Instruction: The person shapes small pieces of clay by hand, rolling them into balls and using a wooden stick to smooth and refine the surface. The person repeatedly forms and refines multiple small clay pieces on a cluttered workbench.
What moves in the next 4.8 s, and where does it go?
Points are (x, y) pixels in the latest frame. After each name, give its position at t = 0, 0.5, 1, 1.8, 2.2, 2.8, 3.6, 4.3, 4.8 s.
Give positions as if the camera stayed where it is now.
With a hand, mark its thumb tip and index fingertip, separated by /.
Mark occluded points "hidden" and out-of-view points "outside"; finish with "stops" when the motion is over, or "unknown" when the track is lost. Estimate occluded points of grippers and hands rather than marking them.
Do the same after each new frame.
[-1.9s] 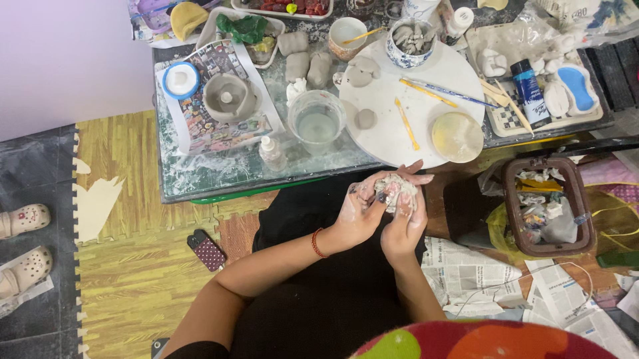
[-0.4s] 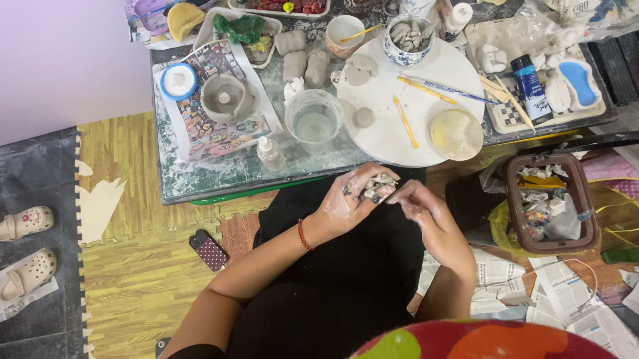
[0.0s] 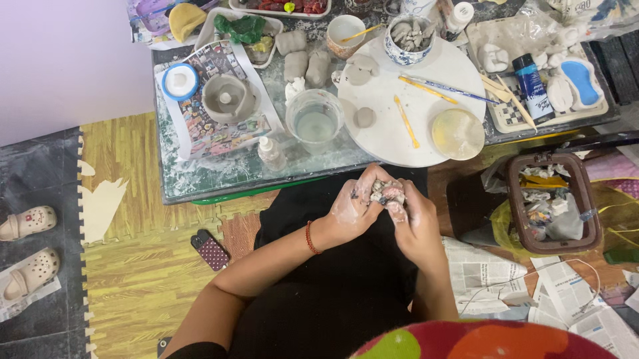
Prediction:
light grey clay lump: (387, 193) (394, 191) (405, 195) (397, 184) (401, 194) (407, 186) (393, 192) (399, 193) (407, 188)
left hand: (391, 193)/(391, 184) (390, 197)/(398, 173) (397, 204)/(398, 194) (399, 206)/(392, 177) (396, 207)/(396, 190) (399, 202)/(407, 167) (390, 178)/(400, 193) (393, 197)/(398, 185) (387, 181)/(408, 158)
right hand: (389, 200)/(389, 191) (402, 193)/(405, 186) (406, 194)/(406, 189) (377, 207)/(426, 145) (418, 201)/(391, 167) (415, 180)/(397, 167) (405, 198)/(399, 189) (403, 195)/(400, 175) (412, 191)/(412, 169)

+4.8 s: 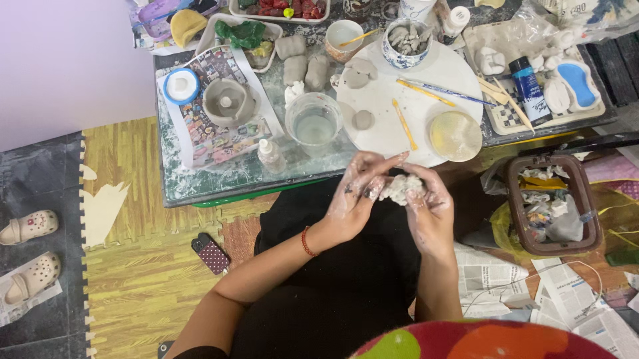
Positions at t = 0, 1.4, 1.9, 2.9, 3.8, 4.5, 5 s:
light grey clay lump: (402, 188) (403, 193) (394, 196) (397, 197) (385, 192) (403, 185) (406, 182)
left hand: (382, 181)/(402, 159) (397, 204)/(401, 192) (390, 204)/(403, 193) (390, 212)/(399, 207) (372, 209)/(387, 212) (391, 186)/(398, 162) (397, 203)/(405, 172)
right hand: (408, 191)/(408, 170) (409, 189)/(402, 180) (411, 209)/(391, 175) (404, 191)/(399, 176) (390, 209)/(392, 179) (408, 187)/(407, 167) (406, 194)/(409, 166)

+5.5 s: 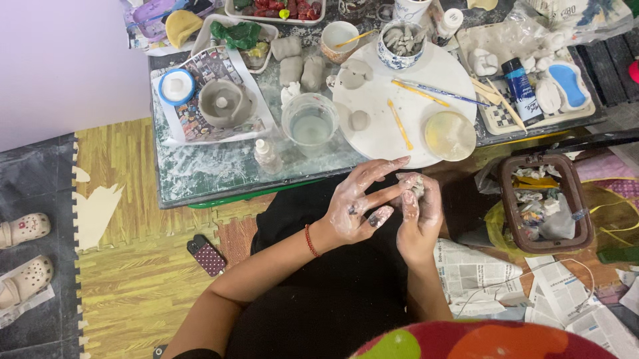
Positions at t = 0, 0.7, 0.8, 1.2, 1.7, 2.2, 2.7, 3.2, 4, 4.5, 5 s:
light grey clay lump: (413, 186) (401, 185) (401, 186) (402, 185) (399, 196) (386, 200) (392, 202) (397, 202) (390, 195) (380, 168) (378, 181)
left hand: (391, 211)/(410, 184) (386, 200)/(394, 152) (380, 194)/(397, 150) (367, 182)/(395, 164) (379, 188)/(404, 168) (377, 203)/(396, 188) (381, 204)/(399, 192) (397, 206)/(402, 196) (386, 209)/(400, 164) (398, 198)/(379, 143) (381, 187)/(387, 166)
right hand: (407, 194)/(407, 181) (406, 208)/(406, 166) (382, 220)/(410, 160) (398, 193)/(406, 167) (394, 199)/(390, 187) (388, 222)/(401, 166) (387, 211)/(404, 178) (403, 207)/(402, 182) (393, 201)/(409, 189) (385, 217)/(394, 166) (445, 191)/(440, 174)

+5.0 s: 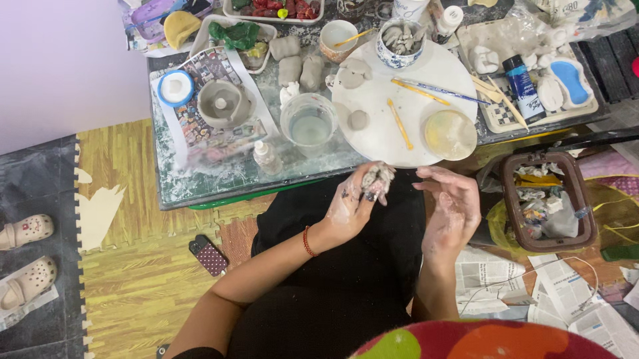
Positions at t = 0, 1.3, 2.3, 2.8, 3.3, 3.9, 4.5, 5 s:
light grey clay lump: (377, 181) (393, 205) (385, 196) (407, 207) (417, 223) (409, 202) (395, 189) (385, 180)
left hand: (380, 187)/(385, 165) (389, 216)/(402, 200) (384, 198)/(395, 198) (367, 196)/(410, 192) (361, 162)/(410, 155) (407, 170)/(424, 126) (406, 205)/(430, 138) (403, 198)/(439, 162)
right hand: (444, 190)/(439, 173) (426, 206)/(379, 183) (395, 213)/(449, 166) (389, 194)/(395, 185) (435, 206)/(416, 212) (450, 201)/(465, 125) (422, 198)/(458, 125) (440, 196)/(498, 118)

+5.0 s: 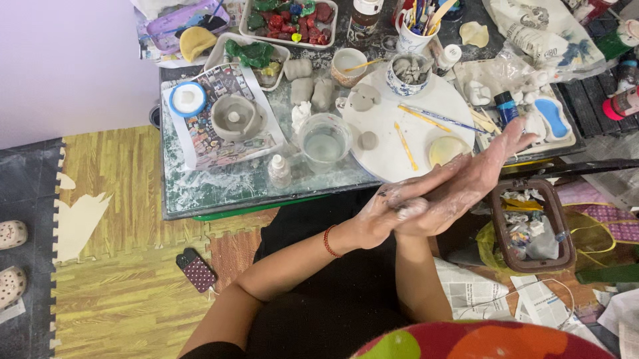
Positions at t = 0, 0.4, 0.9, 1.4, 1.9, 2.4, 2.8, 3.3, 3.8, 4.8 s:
light grey clay lump: (394, 187) (386, 181) (411, 204) (424, 201) (445, 187) (434, 189) (385, 196) (358, 210) (380, 216) (432, 132)
small grey clay scrap: hidden hidden hidden (410, 194) (429, 139) (402, 134) stops
left hand: (415, 203)/(446, 173) (389, 158)/(412, 128) (415, 193)/(407, 186) (406, 183)/(410, 185) (430, 141)/(428, 127) (419, 145)/(442, 137) (386, 139)/(418, 123) (345, 178)/(360, 119) (348, 169)/(369, 118) (354, 177)/(350, 139)
right hand: (455, 200)/(505, 135) (461, 166)/(449, 134) (403, 199)/(419, 195) (433, 184)/(419, 190) (475, 169)/(453, 172) (445, 181)/(445, 176) (386, 193)/(394, 141) (388, 224)/(407, 143) (370, 195)/(399, 165) (424, 143)/(430, 125)

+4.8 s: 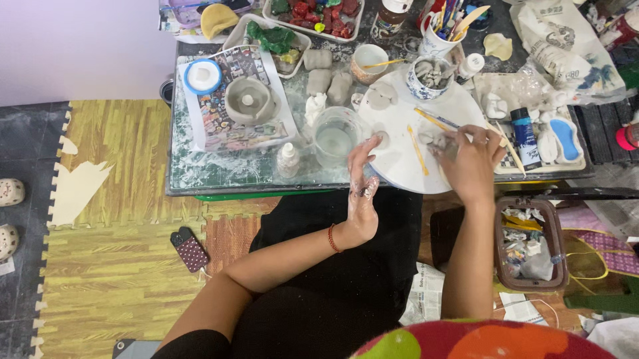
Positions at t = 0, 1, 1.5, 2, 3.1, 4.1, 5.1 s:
light grey clay lump: (447, 146) (419, 188) (394, 226) (414, 225) (403, 227) (418, 219) hidden
left hand: (373, 180)/(372, 142) (396, 195)/(427, 166) (370, 190)/(409, 126) (383, 217)/(437, 139) (387, 166)/(432, 125) (397, 216)/(438, 154) (381, 167)/(437, 141)
right hand: (438, 155)/(447, 138) (384, 242)/(416, 161) (408, 227)/(441, 162) (464, 228)/(485, 153) (393, 265)/(456, 223) (471, 221)/(489, 145) (416, 175)/(479, 128)

